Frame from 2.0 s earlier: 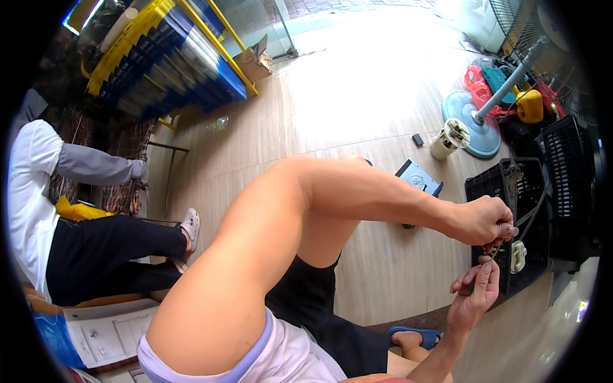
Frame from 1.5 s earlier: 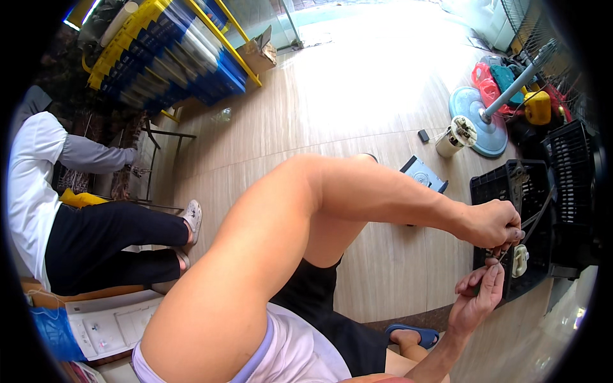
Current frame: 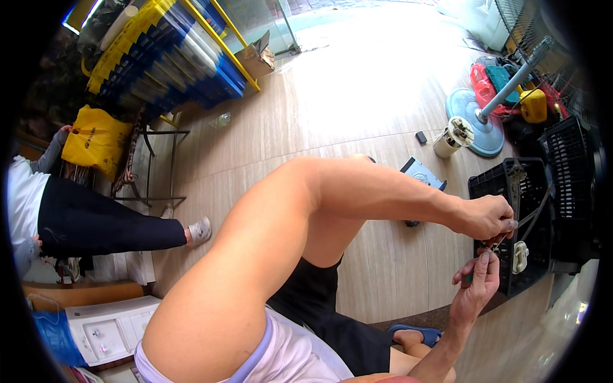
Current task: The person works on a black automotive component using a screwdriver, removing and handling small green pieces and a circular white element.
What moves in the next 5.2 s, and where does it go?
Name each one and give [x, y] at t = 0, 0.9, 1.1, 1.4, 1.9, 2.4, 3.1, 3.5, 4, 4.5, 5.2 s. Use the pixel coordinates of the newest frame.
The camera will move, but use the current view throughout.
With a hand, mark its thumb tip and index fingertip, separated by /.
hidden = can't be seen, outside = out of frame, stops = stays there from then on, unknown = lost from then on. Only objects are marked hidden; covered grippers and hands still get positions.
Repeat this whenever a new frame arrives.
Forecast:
green-handled screwdriver: [478, 262] [476, 252] [478, 233] [478, 206] [465, 186] [458, 188] [472, 266] [452, 279] [478, 254] [485, 245] [499, 265]
left hand: [515, 223]/[503, 238] [512, 214]/[500, 228] [515, 196]/[503, 212] [481, 156]/[475, 173] [433, 107]/[408, 111] [485, 185]/[478, 158] [438, 234]/[438, 222] [462, 230]/[458, 220] [488, 220]/[471, 214] [485, 189]/[475, 191] [512, 219]/[497, 218]
right hand: [489, 254]/[478, 250] [482, 241]/[474, 241] [487, 227]/[476, 226] [479, 204]/[470, 205] [458, 180]/[453, 185] [456, 192]/[456, 190] [472, 270]/[473, 273] [445, 277]/[446, 277] [467, 263]/[469, 267] [477, 252]/[476, 249] [494, 270]/[489, 267]

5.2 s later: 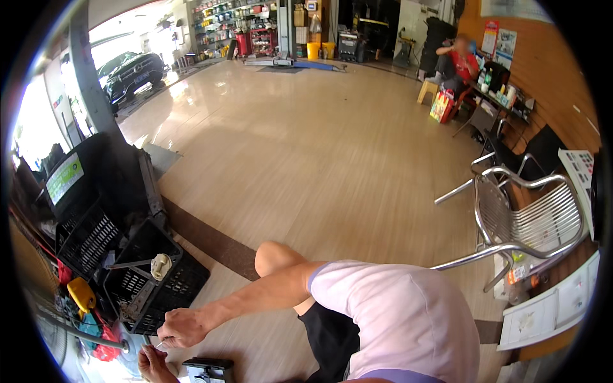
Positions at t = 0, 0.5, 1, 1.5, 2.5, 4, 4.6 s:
green-handled screwdriver: [163, 342] [162, 338] [162, 334] [163, 319] [155, 320] [150, 305] [152, 315]
left hand: [141, 344]/[153, 354] [153, 354]/[162, 359] [146, 339]/[158, 341] [149, 330]/[156, 332] [150, 341]/[163, 346] [143, 332]/[153, 334] [139, 332]/[152, 334]
right hand: [167, 346]/[172, 342] [169, 351]/[170, 348] [161, 335]/[170, 339] [158, 318]/[164, 321] [145, 315]/[149, 320] [142, 298]/[142, 307] [144, 306]/[145, 313]

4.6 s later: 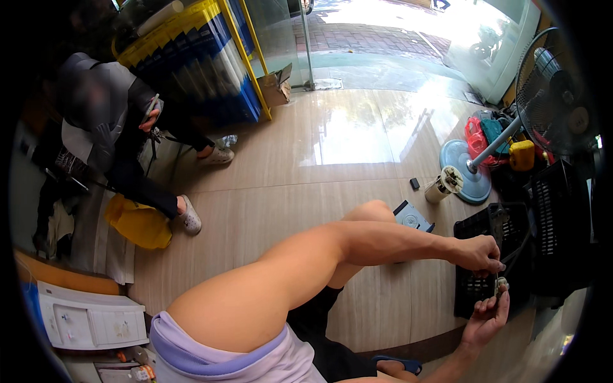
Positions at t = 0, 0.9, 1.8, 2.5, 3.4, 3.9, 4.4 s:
green-handled screwdriver: [497, 290] [490, 279] [500, 290] stops
left hand: [503, 266]/[490, 272] [504, 246]/[490, 252] [499, 251]/[484, 252] [503, 257]/[487, 262] stops
right hand: [508, 294]/[504, 283] [496, 282]/[491, 276] [507, 296]/[507, 288] [502, 289]/[499, 282] stops

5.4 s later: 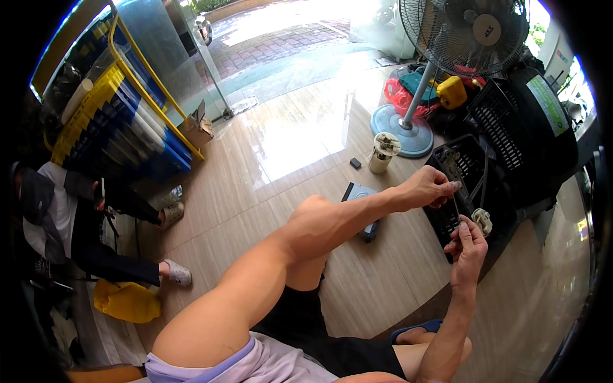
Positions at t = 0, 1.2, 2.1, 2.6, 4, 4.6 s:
left hand: [459, 183]/[447, 199] [460, 181]/[448, 196] [459, 180]/[448, 194] [459, 181]/[448, 193] [456, 186]/[445, 195] [439, 190]/[424, 198]
right hand: [466, 222]/[460, 217] [459, 223]/[447, 222] [468, 220]/[450, 219] [468, 219]/[450, 219] [473, 216]/[462, 210] [461, 213]/[452, 207]

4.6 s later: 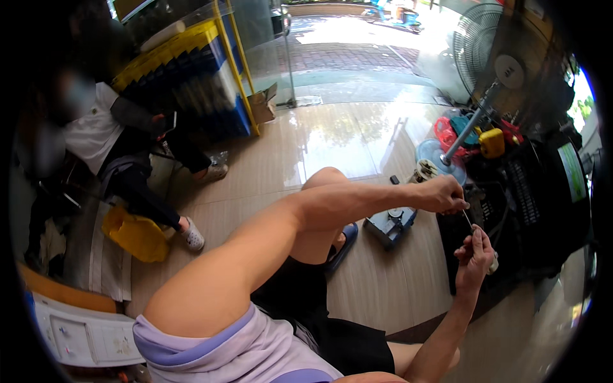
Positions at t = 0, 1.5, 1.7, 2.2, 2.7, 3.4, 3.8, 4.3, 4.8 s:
green-handled screwdriver: [473, 229] [465, 250] [463, 250] [463, 245] [462, 245] [460, 241] [459, 242] [464, 241] [479, 243]
left hand: [465, 205]/[452, 210] [385, 256]/[384, 255] [380, 268]/[380, 262] [386, 258]/[385, 259] [389, 256]/[388, 258] [388, 256]/[387, 257] [388, 268]/[387, 258] [389, 269]/[385, 257] [395, 264]/[392, 254]
right hand: [478, 229]/[472, 225] [469, 251]/[464, 252] [468, 251]/[463, 251] [468, 246]/[463, 247] [466, 245]/[461, 247] [464, 242]/[460, 244] [464, 241]/[458, 244] [468, 242]/[464, 242] [483, 245]/[479, 244]

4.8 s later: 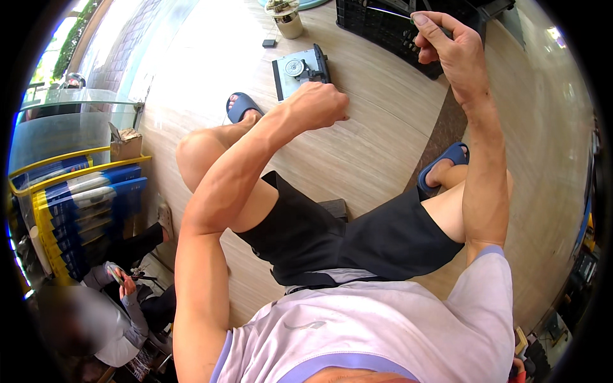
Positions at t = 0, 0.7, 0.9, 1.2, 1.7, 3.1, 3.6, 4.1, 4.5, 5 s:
green-handled screwdriver: [411, 18] [433, 15] [444, 23] [459, 36] [460, 40] [431, 14] [401, 36] [389, 42] stops
black automotive component with round white cap: [303, 71] [303, 71] [303, 71] [303, 71] [305, 72] [318, 66] [323, 63] stops
left hand: [343, 118]/[330, 111] [369, 104]/[359, 95] [353, 80]/[340, 72] [305, 80]/[282, 88] [318, 85]/[297, 91] [340, 102]/[330, 104] [345, 88]/[347, 93] [347, 82]/[348, 89] stops
right hand: [417, 17]/[411, 20] [440, 10]/[432, 17] [458, 15]/[449, 20] [463, 35]/[459, 35] [457, 38]/[457, 36] [448, 2]/[434, 9] [407, 32]/[398, 23] [394, 42]/[391, 34] stops

